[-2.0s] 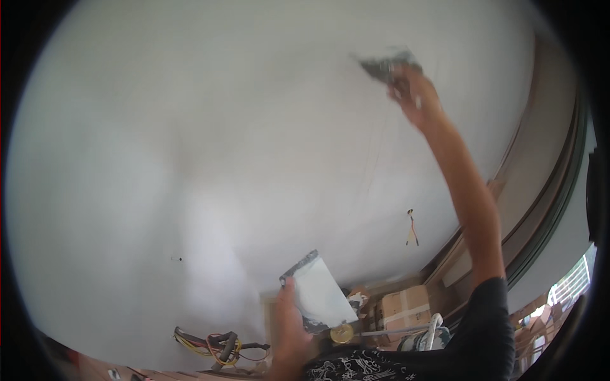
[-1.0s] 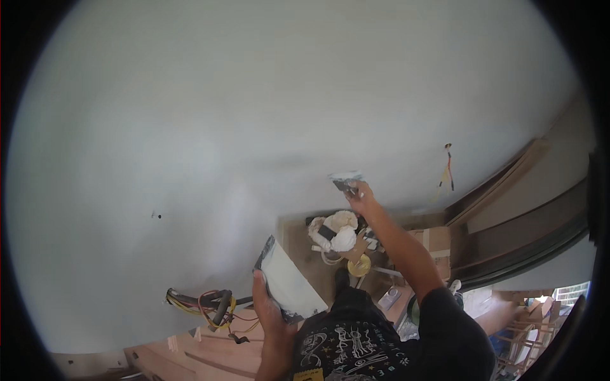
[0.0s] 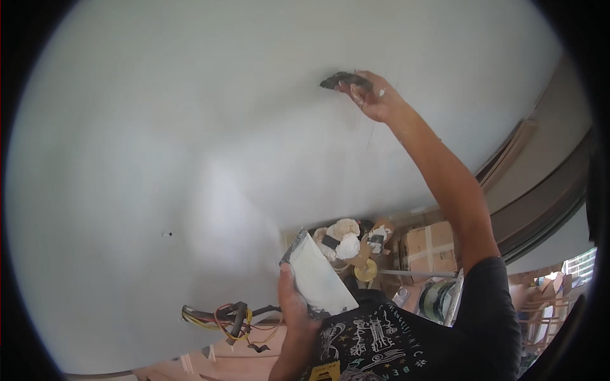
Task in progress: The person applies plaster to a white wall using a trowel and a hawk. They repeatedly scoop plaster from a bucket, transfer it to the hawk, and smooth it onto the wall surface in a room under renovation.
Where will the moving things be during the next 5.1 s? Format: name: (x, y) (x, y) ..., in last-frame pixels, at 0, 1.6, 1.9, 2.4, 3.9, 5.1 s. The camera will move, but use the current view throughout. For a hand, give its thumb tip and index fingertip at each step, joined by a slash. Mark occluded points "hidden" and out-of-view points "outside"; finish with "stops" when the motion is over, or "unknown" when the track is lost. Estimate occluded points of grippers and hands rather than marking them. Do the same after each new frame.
small metal plastering scraper: (343, 82) (347, 183) (349, 163) (361, 90) (350, 274) (375, 129)
wide metal hawk plate with plaster: (316, 276) (305, 285) (311, 282) (319, 271) (319, 253) (321, 265)
left hand: (284, 266)/(304, 253) (275, 276)/(289, 265) (278, 275)/(292, 264) (287, 260)/(306, 247) (300, 244)/(321, 234) (292, 253)/(309, 242)
right hand: (358, 72)/(352, 78) (347, 183)/(348, 182) (352, 158)/(351, 160) (374, 82)/(368, 88) (366, 279)/(342, 269) (385, 124)/(385, 127)

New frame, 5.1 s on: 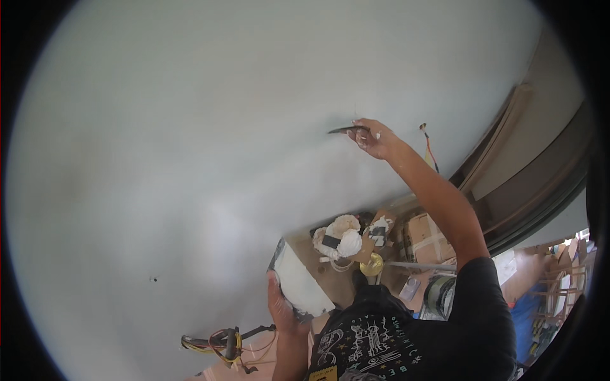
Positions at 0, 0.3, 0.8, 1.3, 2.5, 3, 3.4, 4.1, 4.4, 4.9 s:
small metal plastering scraper: (347, 130) (346, 79) outside outside (382, 267) (362, 178) (360, 162) (356, 55) outside hidden
wide metal hawk plate with plaster: (298, 282) (302, 273) (308, 260) (317, 268) (300, 345) (295, 302) (299, 281) (324, 261) (328, 252) (323, 257)
left hand: (269, 274)/(285, 261) (271, 265)/(288, 252) (272, 252)/(295, 238) (279, 257)/(310, 238) (265, 336)/(283, 323) (264, 293)/(280, 281) (269, 275)/(283, 263) (288, 249)/(309, 236) (289, 238)/(313, 223) (281, 243)/(309, 228)
right hand: (356, 122)/(357, 125) (357, 68)/(358, 74) outside outside (386, 276)/(390, 270) (364, 178)/(365, 175) (363, 156)/(363, 157) (365, 40)/(367, 49) outside unknown

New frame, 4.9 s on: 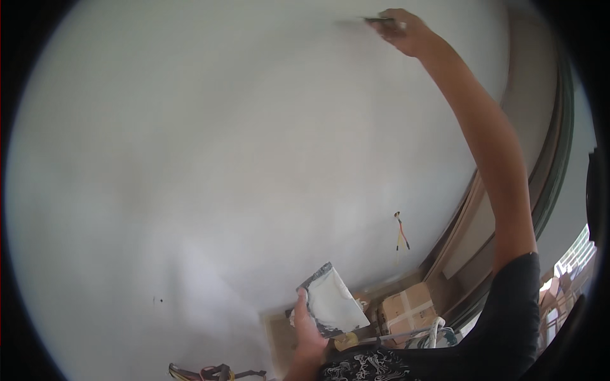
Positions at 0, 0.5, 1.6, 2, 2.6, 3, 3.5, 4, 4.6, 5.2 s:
small metal plastering scraper: (381, 22) (383, 273) (391, 304) (374, 304) (386, 288) (375, 285) (390, 284) (396, 296) (397, 322) (428, 319)
wide metal hawk plate with plaster: (333, 301) (341, 290) (331, 298) (325, 298) (328, 268) (352, 279) (341, 300) (325, 317) (322, 351) (322, 346)
left hand: (300, 290)/(320, 281) (316, 283)/(332, 277) (300, 295)/(315, 288) (296, 298)/(311, 286) (306, 280)/(311, 264) (341, 288)/(342, 269) (321, 297)/(332, 287) (299, 301)/(316, 293) (308, 339)/(320, 338) (316, 333)/(327, 333)
right hand: (382, 11)/(383, 18) (388, 276)/(383, 266) (389, 313)/(388, 311) (380, 308)/(376, 306) (395, 302)/(407, 281) (381, 298)/(394, 267) (397, 300)/(403, 283) (397, 310)/(404, 293) (408, 319)/(410, 303) (440, 298)/(433, 300)

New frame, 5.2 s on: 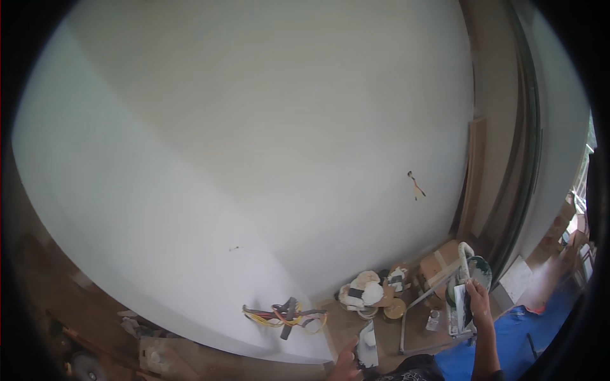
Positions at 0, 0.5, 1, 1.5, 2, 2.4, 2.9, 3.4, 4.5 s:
small metal plastering scraper: (462, 305) (502, 264) (396, 130) (344, 72) (274, 102) (378, 247) (401, 239) (494, 232) (488, 293)
wide metal hawk plate with plaster: (367, 347) (390, 317) (378, 288) (330, 263) (335, 260) (351, 259) (387, 238) (383, 257) (427, 300)
left hand: (360, 336)/(371, 334) (378, 310)/(388, 308) (361, 281)/(369, 276) (317, 255)/(327, 250) (315, 252)/(325, 247) (332, 251)/(343, 245) (383, 239)/(383, 235) (368, 243)/(379, 242) (416, 289)/(425, 289)
right hand: (471, 283)/(465, 286) (507, 268)/(507, 263) (399, 136)/(397, 133) (337, 81)/(348, 70) (279, 116)/(276, 99) (382, 242)/(382, 240) (402, 245)/(398, 231) (500, 234)/(507, 222) (479, 281)/(479, 280)

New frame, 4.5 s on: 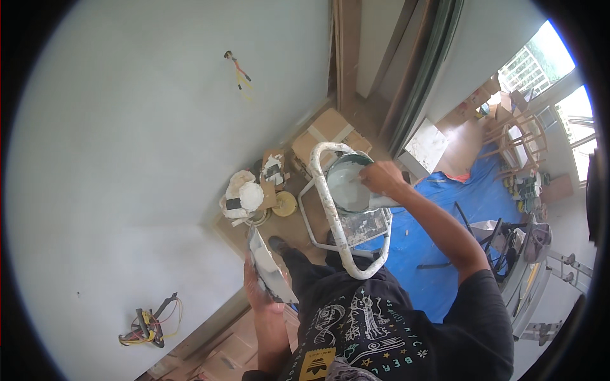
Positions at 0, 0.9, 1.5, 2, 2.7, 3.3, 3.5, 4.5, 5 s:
small metal plastering scraper: (384, 200) hidden hidden hidden (472, 196) (476, 205) (472, 209) (424, 204) (398, 268)
wide metal hawk plate with plaster: (270, 268) (304, 215) (325, 191) (318, 212) (349, 196) (361, 184) (362, 183) (263, 255) (236, 266)
narrow putty knife: (362, 175) hidden hidden (353, 187) (413, 150) (413, 149) (411, 149) (355, 177) (355, 177)
left hand: (247, 255)/(261, 253) (298, 213)/(307, 203) (311, 195)/(323, 186) (307, 211)/(317, 201) (332, 199)/(337, 195) (343, 182)/(350, 182) (344, 183)/(350, 183) (238, 256)/(247, 239) (218, 261)/(228, 247)
right hand: (366, 183)/(366, 180) (362, 181)/(363, 178) (363, 168)/(359, 164) (355, 192)/(362, 186) (433, 146)/(438, 145) (438, 149)/(445, 144) (435, 154)/(444, 146) (426, 175)/(419, 180) (393, 245)/(392, 251)

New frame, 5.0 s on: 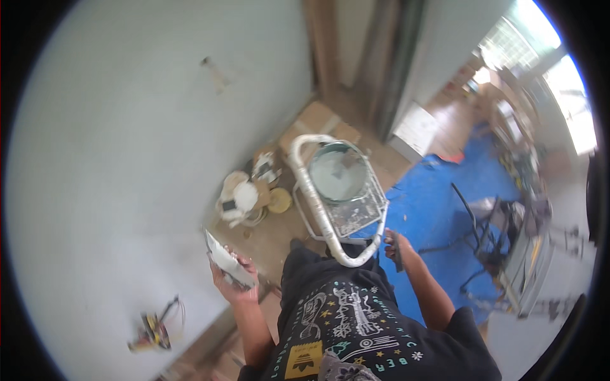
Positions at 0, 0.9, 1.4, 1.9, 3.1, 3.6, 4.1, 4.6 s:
small metal plastering scraper: (396, 251) (386, 245) (389, 244) hidden (226, 187) (157, 58) (159, 43) outside
wide metal hawk plate with plaster: (229, 261) (300, 215) (299, 219) (252, 210) (137, 199) (117, 181) (132, 116) (139, 98)
white step ladder: (345, 205) (343, 209) (336, 208) (338, 206) (379, 210) stops
green plaster bucket: (338, 172) (336, 182) (331, 185) (336, 184) (334, 179) (334, 179) hidden hidden
left hand: (212, 258)/(220, 243) (284, 200)/(303, 191) (280, 205)/(306, 202) (233, 191)/(261, 189) (121, 194)/(133, 184) (107, 176)/(114, 168) (121, 118)/(126, 108) (128, 101)/(134, 93)
right hand: (389, 229)/(389, 235) (383, 228)/(380, 232) (388, 226)/(382, 232) (401, 257)/(392, 257) (229, 195)/(230, 189) (158, 70)/(159, 55) (161, 44)/(166, 30) (212, 2)/outside

